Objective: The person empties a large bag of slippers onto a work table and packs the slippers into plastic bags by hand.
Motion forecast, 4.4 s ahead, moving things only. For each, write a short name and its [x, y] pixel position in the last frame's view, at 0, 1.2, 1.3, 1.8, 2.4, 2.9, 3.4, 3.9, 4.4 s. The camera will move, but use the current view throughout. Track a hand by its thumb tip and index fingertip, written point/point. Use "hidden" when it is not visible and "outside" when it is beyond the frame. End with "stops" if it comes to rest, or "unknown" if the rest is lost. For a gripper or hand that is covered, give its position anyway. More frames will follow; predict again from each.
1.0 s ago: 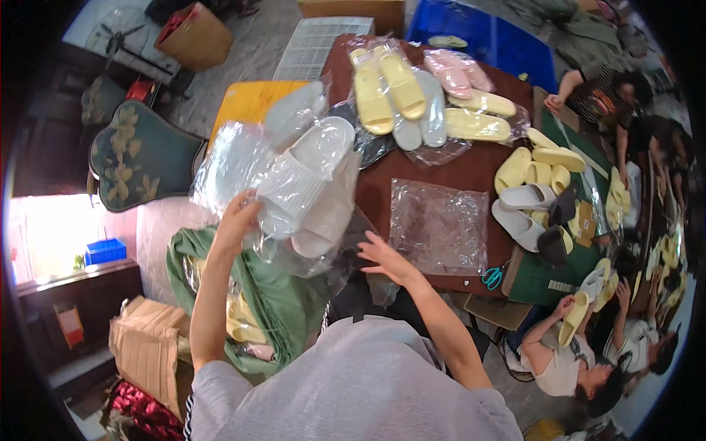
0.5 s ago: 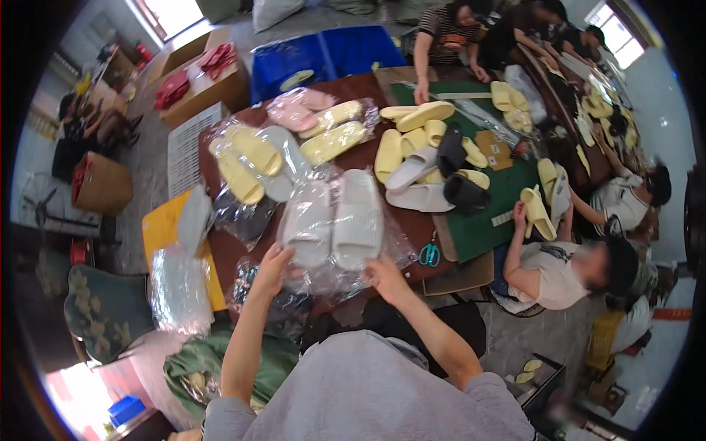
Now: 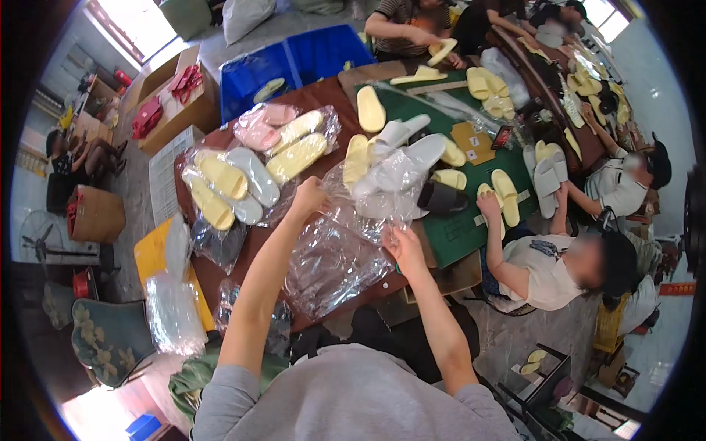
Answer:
pair of light gray slippers: [399, 163] [351, 161] stops
clear plastic bag: [366, 201] [329, 258] [329, 258] [329, 258] [329, 258] [329, 258] [329, 258] hidden hidden
pair of black slippers: [254, 314] [254, 314] [254, 314] [253, 316] [239, 321] [378, 142] [394, 148] [403, 146] [403, 146]
clear plastic bag: [254, 312] [254, 312] [254, 312] [245, 316] [227, 318] [371, 146] [391, 158] [333, 250] [310, 265]
left hand: [322, 196]/[322, 188] [259, 355]/[259, 352] [264, 359]/[265, 357] [285, 346]/[279, 346] [255, 365]/[255, 357] [336, 186]/[333, 179] [347, 166]/[337, 149] [286, 253]/[298, 247] [272, 267]/[265, 264]
right hand: [396, 228]/[391, 222] [369, 282]/[370, 289] [367, 286]/[370, 295] [282, 307]/[273, 289] [277, 334]/[279, 319] [421, 192]/[433, 176] [436, 187]/[433, 170] [359, 295]/[359, 276] [320, 318]/[327, 297]

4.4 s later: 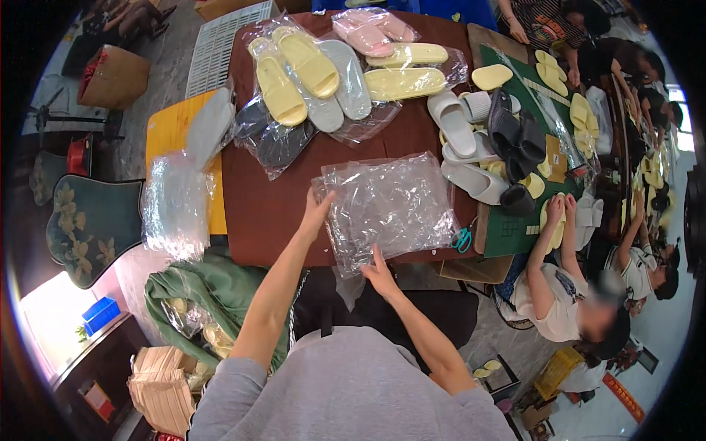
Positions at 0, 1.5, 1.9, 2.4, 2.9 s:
clear plastic bag: [386, 209] [383, 202] [390, 214] [387, 213] [378, 222]
stack of clear plastic bags: [386, 209] [383, 207] [393, 224] [390, 220] [382, 228]
left hand: [335, 194]/[318, 184] [332, 191]/[314, 185] [343, 218]/[339, 219] [344, 206]/[340, 204] [333, 225]/[324, 224]
right hand: [362, 267]/[374, 244] [411, 175]/[413, 168] [426, 193]/[424, 174] [408, 178]/[405, 164] [406, 192]/[415, 187]

